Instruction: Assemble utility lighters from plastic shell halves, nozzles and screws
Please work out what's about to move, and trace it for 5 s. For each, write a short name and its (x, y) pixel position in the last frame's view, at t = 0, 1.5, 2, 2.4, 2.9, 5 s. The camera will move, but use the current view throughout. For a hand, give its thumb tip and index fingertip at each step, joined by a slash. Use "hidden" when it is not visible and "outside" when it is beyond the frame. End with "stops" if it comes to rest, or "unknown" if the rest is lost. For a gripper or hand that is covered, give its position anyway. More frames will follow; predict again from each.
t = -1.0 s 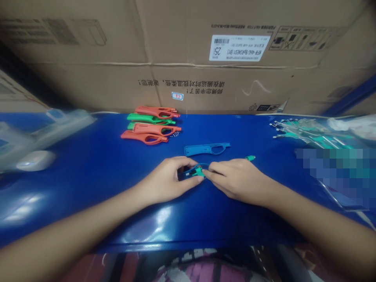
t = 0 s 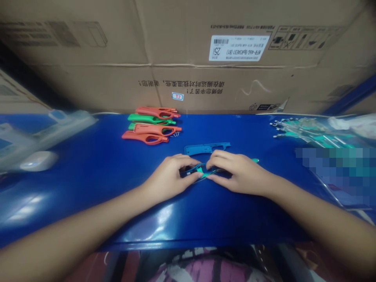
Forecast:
blue lighter body with green trigger and metal nozzle: (201, 172) (205, 165) (206, 165) (208, 165) stops
green nozzle collar: (256, 161) hidden hidden (264, 164) stops
left hand: (201, 174)/(204, 170) (194, 173)/(202, 170) stops
right hand: (210, 177)/(208, 172) (215, 168)/(215, 169) (219, 167)/(216, 169) (257, 138)/(251, 132) (289, 141)/(284, 131) (295, 104)/(296, 106)

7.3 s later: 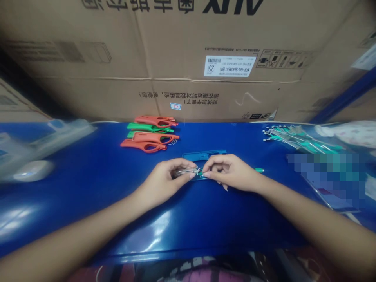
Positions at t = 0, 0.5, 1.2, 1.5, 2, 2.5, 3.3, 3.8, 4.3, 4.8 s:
left hand: (197, 174)/(197, 170) (199, 175)/(200, 170) (198, 174)/(199, 171) (199, 176)/(201, 173) (198, 177)/(200, 173) (200, 176)/(200, 172) (198, 177)/(202, 175) (197, 177)/(203, 175) (198, 175)/(198, 172) (198, 174)/(200, 171)

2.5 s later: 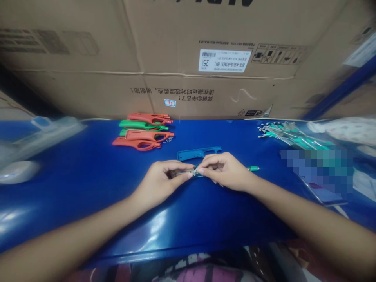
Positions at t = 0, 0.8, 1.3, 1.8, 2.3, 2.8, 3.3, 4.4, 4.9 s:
green nozzle collar: (254, 168) (254, 169) (254, 170) (253, 167) (253, 167) (254, 167) (253, 166) (250, 165) (247, 164)
left hand: (195, 174)/(195, 170) (192, 175)/(197, 173) (191, 175)/(198, 173) (192, 173)/(193, 170) (193, 172)/(194, 169) (189, 171)/(191, 165) (189, 175)/(188, 171) (181, 175)/(183, 175) (179, 174)/(183, 174)
right hand: (197, 171)/(197, 175) (198, 170)/(199, 173) (197, 171)/(198, 175) (197, 169)/(199, 170) (198, 168)/(199, 172) (203, 172)/(198, 165) (203, 177)/(196, 168) (203, 193)/(189, 174) (203, 189)/(187, 170)

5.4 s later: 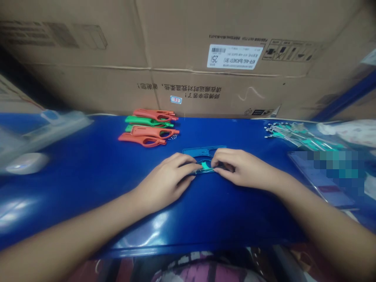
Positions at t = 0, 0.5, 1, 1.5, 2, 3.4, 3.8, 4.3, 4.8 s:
blue plastic shell half: (204, 152) (204, 152) (204, 152) (204, 152) (204, 152) (207, 151) (208, 142) (206, 157) (204, 164)
left hand: (194, 176)/(204, 170) (192, 175)/(205, 171) (191, 175)/(206, 170) (189, 175)/(207, 173) (189, 176)/(208, 173) (183, 175)/(190, 163) (193, 171)/(197, 151) (189, 166)/(196, 152) (189, 170)/(195, 160)
right hand: (217, 169)/(213, 169) (218, 168)/(216, 170) (216, 169)/(218, 170) (213, 171)/(216, 172) (216, 168)/(217, 172) (223, 155)/(223, 154) (223, 146)/(222, 146) (219, 150)/(213, 150) (214, 171)/(210, 159)

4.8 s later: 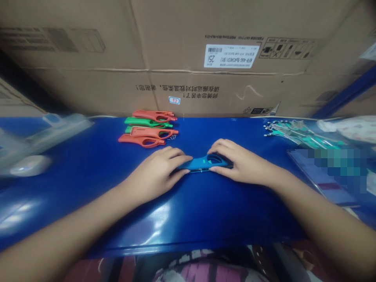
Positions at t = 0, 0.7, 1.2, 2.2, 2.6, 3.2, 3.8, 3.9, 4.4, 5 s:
blue lighter body with green trigger and metal nozzle: (204, 168) (204, 168) (204, 168) (201, 164) (203, 161) (205, 159) (202, 167) (203, 167) (204, 153) (201, 165)
blue plastic shell half: (203, 163) (202, 165) (202, 165) (199, 162) (200, 160) (202, 158) (201, 167) (201, 166) (201, 151) (199, 164)
left hand: (188, 170)/(194, 160) (190, 173)/(195, 164) (190, 174)/(195, 164) (189, 170)/(191, 160) (186, 165)/(189, 159) (190, 166)/(194, 147) (194, 178)/(196, 167) (194, 178)/(196, 168) (185, 160)/(187, 152) (191, 174)/(197, 163)
right hand: (213, 170)/(208, 158) (214, 171)/(209, 162) (213, 172)/(208, 162) (212, 167)/(206, 162) (213, 163)/(210, 157) (219, 155)/(219, 157) (211, 172)/(203, 165) (211, 172)/(203, 165) (222, 155)/(217, 151) (212, 168)/(209, 161)

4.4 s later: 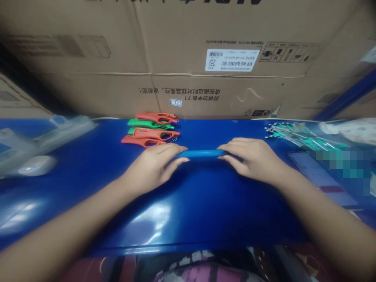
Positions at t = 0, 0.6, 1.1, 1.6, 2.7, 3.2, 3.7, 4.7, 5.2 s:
blue lighter body with green trigger and metal nozzle: (204, 154) (202, 166) (196, 151) (199, 158) (199, 171) (202, 169) (205, 164) (206, 163) (207, 162)
blue plastic shell half: (202, 153) (200, 165) (191, 152) (195, 158) (196, 171) (198, 169) (200, 164) stops
green nozzle collar: (263, 160) (265, 157) (239, 133) (223, 152) hidden (222, 166) (227, 158) hidden hidden
left hand: (186, 162)/(188, 153) (192, 175)/(197, 164) (187, 161)/(188, 155) (193, 170)/(195, 162) (201, 178)/(196, 190) (200, 178)/(203, 168) (191, 171)/(194, 159) (187, 170)/(190, 161) (189, 169)/(193, 158)
right hand: (222, 157)/(217, 152) (212, 169)/(210, 162) (236, 140)/(232, 130) (224, 154)/(220, 150) (217, 170)/(213, 168) (214, 169)/(214, 168) (224, 160)/(217, 159) (252, 150)/(243, 143) unknown

